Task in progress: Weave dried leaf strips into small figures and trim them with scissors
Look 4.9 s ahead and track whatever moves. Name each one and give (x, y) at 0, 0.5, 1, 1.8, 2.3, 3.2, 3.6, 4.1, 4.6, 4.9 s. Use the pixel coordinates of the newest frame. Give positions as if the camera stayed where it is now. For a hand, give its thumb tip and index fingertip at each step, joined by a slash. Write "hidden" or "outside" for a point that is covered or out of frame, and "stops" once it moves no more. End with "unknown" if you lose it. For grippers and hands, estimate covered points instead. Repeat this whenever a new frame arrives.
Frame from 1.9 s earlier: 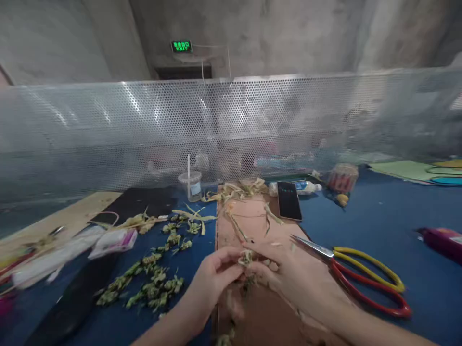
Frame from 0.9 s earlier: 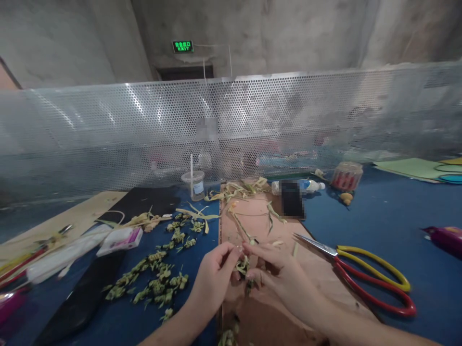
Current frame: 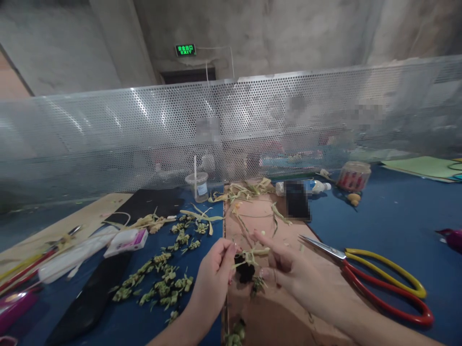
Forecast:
knotted dried leaf strip: (248, 259) (251, 254) (252, 252) (254, 256) (257, 256) (262, 254) (264, 260) (257, 258) (252, 254) (252, 258)
left hand: (237, 247)/(239, 258) (241, 250)/(240, 263) (254, 261)/(245, 243) (256, 267)/(250, 265) (256, 269)/(248, 272) (263, 283)/(251, 281) (262, 281)/(264, 265) (261, 263)/(258, 270) (257, 262)/(253, 259) (258, 267)/(253, 261)
right hand: (261, 272)/(256, 234) (262, 268)/(256, 232) (261, 266)/(251, 231) (265, 284)/(250, 234) (266, 278)/(256, 231) (276, 266)/(264, 226) (281, 283)/(253, 230) (268, 260)/(254, 227) (263, 269)/(263, 280) (263, 273)/(266, 288)

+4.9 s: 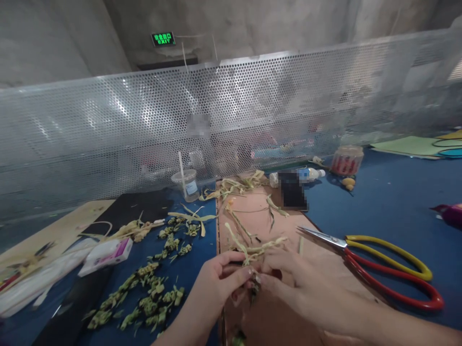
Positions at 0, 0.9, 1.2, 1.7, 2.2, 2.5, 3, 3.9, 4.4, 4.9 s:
knotted dried leaf strip: (248, 260) (252, 266) (251, 273) (251, 275) (251, 278) (254, 277) (254, 277) (257, 274) (257, 269) (255, 275)
left hand: (256, 270)/(250, 263) (257, 269)/(253, 267) (254, 267)/(250, 274) (257, 272)/(251, 278) (271, 289)/(264, 291) (269, 288)/(265, 289) (258, 267)/(260, 281) (250, 267)/(256, 270) (251, 262)/(257, 267) (263, 276)/(255, 277)
right hand: (261, 277)/(266, 295) (263, 267)/(247, 264) (274, 269)/(265, 281) (270, 272)/(262, 281) (249, 275)/(248, 269) (248, 273)/(255, 272) (254, 258)/(259, 278) (259, 273)/(263, 291) (264, 264)/(274, 283) (259, 273)/(267, 289)

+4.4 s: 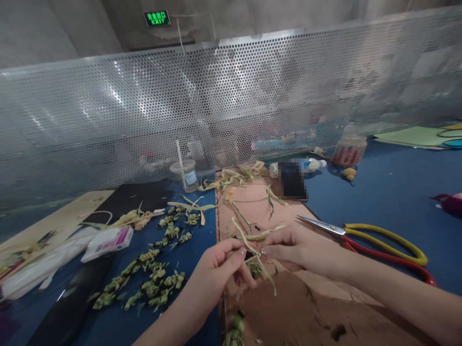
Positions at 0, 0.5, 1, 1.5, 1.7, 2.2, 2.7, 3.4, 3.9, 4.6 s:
knotted dried leaf strip: (256, 255) (254, 261) (252, 263) (248, 255) (248, 254) (243, 244) (246, 248) (245, 248) (244, 248) (250, 254)
left hand: (249, 248)/(255, 253) (261, 261)/(253, 263) (257, 262)/(251, 264) (256, 260)/(248, 259) (255, 262)/(248, 260) (241, 240)/(246, 241) (253, 252)/(248, 242) (251, 251)/(244, 247) (247, 248)/(244, 245) (255, 258)/(254, 251)
right hand: (263, 250)/(272, 267) (257, 258)/(265, 274) (257, 245)/(261, 257) (257, 256)/(254, 268) (260, 254)/(266, 264) (254, 258)/(266, 276) (253, 261)/(254, 275) (257, 275)/(275, 284) (256, 278)/(266, 293) (258, 257)/(253, 252)

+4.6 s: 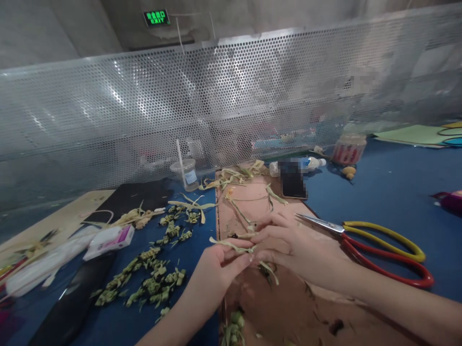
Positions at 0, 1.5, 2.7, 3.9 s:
left hand: (255, 255)/(253, 249) (254, 255)/(248, 253) (249, 250)/(248, 255) (245, 245)/(241, 247)
right hand: (258, 254)/(252, 250) (257, 245)/(256, 263) (255, 260)/(257, 264) (258, 252)/(259, 255)

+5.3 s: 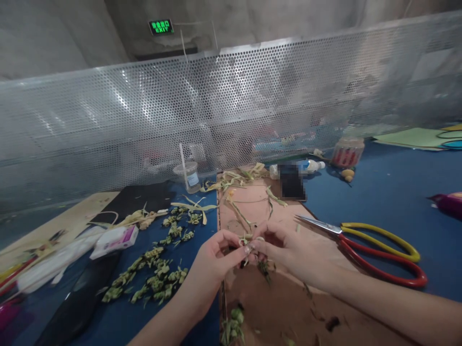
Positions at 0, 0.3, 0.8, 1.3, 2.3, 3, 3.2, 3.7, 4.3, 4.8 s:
knotted dried leaf strip: (247, 247) (249, 241) (245, 237) (241, 240) (249, 248) (247, 243) (247, 246) (244, 250) (246, 256) (246, 260)
left hand: (249, 249)/(242, 250) (253, 254)/(244, 247) (242, 240)/(237, 241) (244, 243)/(239, 240) (257, 259)/(253, 257) (248, 248)/(245, 251) (251, 254)/(248, 254) (250, 258)/(249, 256) (252, 263)/(252, 262) (251, 269)/(255, 266)
right hand: (253, 242)/(255, 246) (255, 240)/(257, 246) (251, 245)/(255, 232) (257, 270)/(245, 265) (260, 251)/(257, 254) (264, 252)/(252, 246) (262, 253)/(250, 249) (262, 256)/(249, 250) (255, 255)/(247, 257) (257, 262)/(246, 265)

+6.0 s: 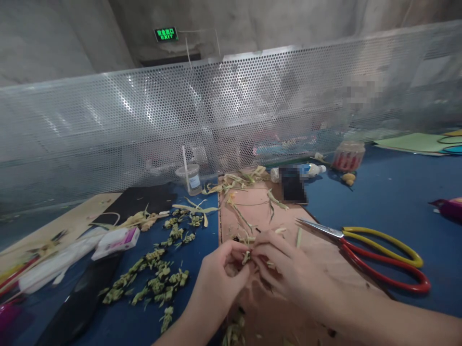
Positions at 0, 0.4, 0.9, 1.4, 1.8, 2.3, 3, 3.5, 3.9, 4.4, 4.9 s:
left hand: (250, 263)/(250, 257) (249, 252)/(253, 254) (252, 254)/(252, 252) (249, 252)/(249, 253) (245, 249)/(246, 253) (239, 242)/(237, 244) (233, 240)/(232, 242) (233, 241)/(231, 242) (234, 243)/(231, 245) (235, 240)/(234, 230) (242, 247)/(239, 269)
right hand: (260, 259)/(252, 264) (262, 256)/(254, 260) (263, 255)/(256, 259) (261, 256)/(252, 252) (257, 253)/(241, 240) (261, 263)/(237, 245) (252, 276)/(231, 242) (256, 278)/(241, 232) (258, 271)/(247, 228) (262, 261)/(250, 221) (258, 270)/(246, 230)

